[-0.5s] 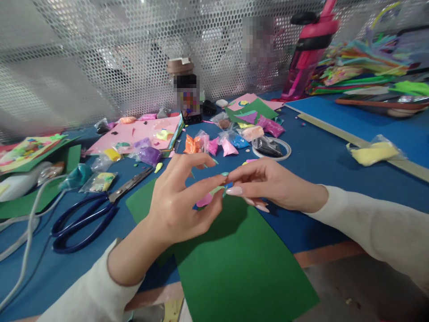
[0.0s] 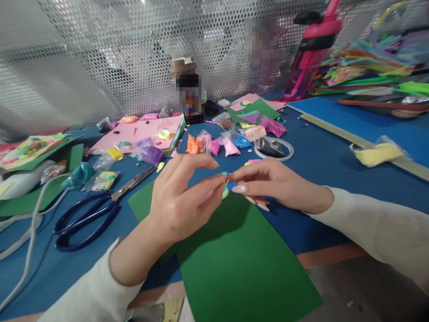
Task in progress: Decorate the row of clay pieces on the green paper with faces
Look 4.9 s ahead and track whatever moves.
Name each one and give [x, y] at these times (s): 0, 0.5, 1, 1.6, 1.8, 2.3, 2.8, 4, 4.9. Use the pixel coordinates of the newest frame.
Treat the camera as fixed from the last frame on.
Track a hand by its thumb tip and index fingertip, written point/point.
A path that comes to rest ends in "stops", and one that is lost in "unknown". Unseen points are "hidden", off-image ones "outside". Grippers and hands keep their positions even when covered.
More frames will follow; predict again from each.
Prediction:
tiny orange clay bit: [227, 182] [225, 183] [225, 190] [225, 187] [226, 191] [227, 194] [227, 189] hidden hidden
left hand: [219, 184]/[225, 182] [221, 187]/[223, 186] [221, 188]/[220, 190] [222, 187]/[220, 192] [222, 188]/[218, 193] [226, 191]/[217, 197] [227, 192]/[220, 192] [220, 184]/[218, 190] [200, 196]/[206, 193]
right hand: [232, 189]/[220, 191] [234, 187]/[226, 187] [231, 195]/[226, 194] [237, 191]/[227, 192] [234, 195]/[228, 200] [234, 195]/[233, 203] [234, 189]/[234, 201] [248, 208]/[217, 188] [237, 197]/[220, 194]

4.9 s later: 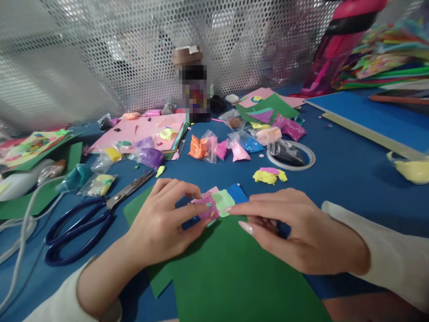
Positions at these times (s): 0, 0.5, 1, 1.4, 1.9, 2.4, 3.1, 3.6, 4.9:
left hand: [202, 213]/[209, 211] [204, 228]/[218, 213] [202, 216]/[211, 216] [202, 218]/[211, 216] [203, 218]/[212, 214] [204, 216]/[212, 215] [202, 214]/[209, 219] [202, 209]/[210, 211] [171, 179]/[175, 174]
right hand: [248, 221]/[226, 216] [249, 227]/[230, 221] [250, 221]/[239, 235] [250, 229]/[234, 234] [248, 229]/[233, 234] [249, 231]/[234, 234] [243, 255]/[227, 247] [244, 247]/[231, 245] [233, 254]/[218, 227]

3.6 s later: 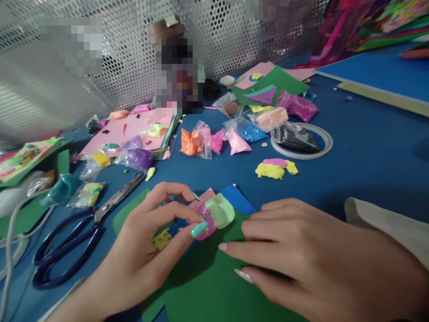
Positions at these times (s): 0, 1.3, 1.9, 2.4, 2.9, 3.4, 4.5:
left hand: [191, 223]/[202, 224] [154, 187]/[160, 179] [146, 180]/[152, 174] [152, 182]/[158, 176] [148, 181]/[154, 174] [200, 186]/[203, 186] [204, 219]/[218, 189]
right hand: [246, 267]/[231, 261] [233, 277]/[215, 240] [247, 201]/[248, 206] [245, 174]/[247, 182] [231, 179]/[239, 190] [234, 158]/[224, 175] [259, 228]/[223, 227]

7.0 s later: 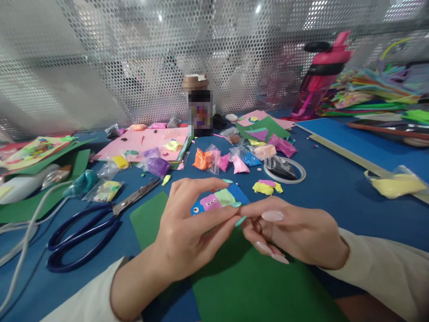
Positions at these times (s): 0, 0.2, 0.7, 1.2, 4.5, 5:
tiny orange clay bit: [239, 211] [240, 211] [238, 216] [237, 220] [242, 218] [240, 219]
left hand: [231, 214]/[237, 211] [232, 214]/[236, 212] [244, 222]/[235, 216] [237, 221]/[240, 221] [237, 224]/[235, 232] [240, 227]/[238, 217]
right hand: [261, 215]/[254, 237] [258, 220]/[264, 247] [236, 216]/[239, 238] [237, 213]/[239, 238] [243, 218]/[256, 243] [248, 221]/[245, 249]

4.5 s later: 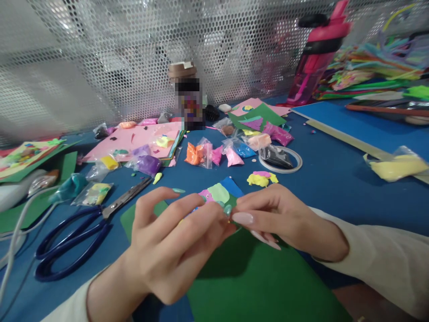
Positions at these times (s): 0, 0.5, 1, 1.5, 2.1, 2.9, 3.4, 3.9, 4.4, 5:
green paper with row of clay pieces: [247, 277] [247, 277] [247, 277] [247, 277] [247, 277] [247, 277] [247, 277] [247, 277] [247, 277] [263, 282]
left hand: [225, 222]/[222, 232] [229, 225]/[228, 214] [228, 230]/[237, 218] [228, 226]/[233, 218] [219, 218]/[223, 218] [230, 231]/[229, 223] [218, 225]/[231, 223] [212, 202]/[218, 206] [260, 179]/[249, 183] outside/[281, 258]
right hand: [230, 216]/[247, 241] [234, 220]/[234, 248] [240, 227]/[226, 248] [237, 222]/[234, 250] [236, 203]/[230, 227] [228, 229]/[229, 244] [232, 219]/[234, 232] [257, 150]/[271, 165] [270, 137]/[271, 146] [257, 151]/[258, 152]

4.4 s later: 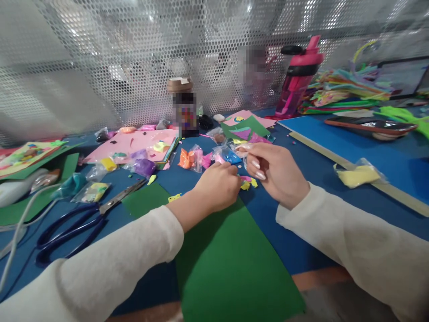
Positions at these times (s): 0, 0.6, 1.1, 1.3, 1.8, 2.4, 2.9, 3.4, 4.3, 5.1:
green paper with row of clay pieces: [231, 255] [233, 266] [197, 269] stops
left hand: [241, 183]/[233, 187] outside/[249, 248] [207, 207]/[205, 195] [206, 206]/[210, 201] [221, 244]/[206, 247] [218, 240]/[219, 238] [215, 237]/[211, 234] [214, 236]/[209, 235] [209, 227]/[204, 225] [191, 206]/[202, 204]
right hand: [244, 147]/[245, 155] [234, 158]/[235, 159] [208, 190]/[211, 196] [207, 203]/[212, 211] [219, 188]/[216, 186] [231, 167]/[229, 167] [232, 166]/[228, 164] [225, 184]/[209, 181] [222, 181]/[214, 182] [217, 200]/[208, 206]

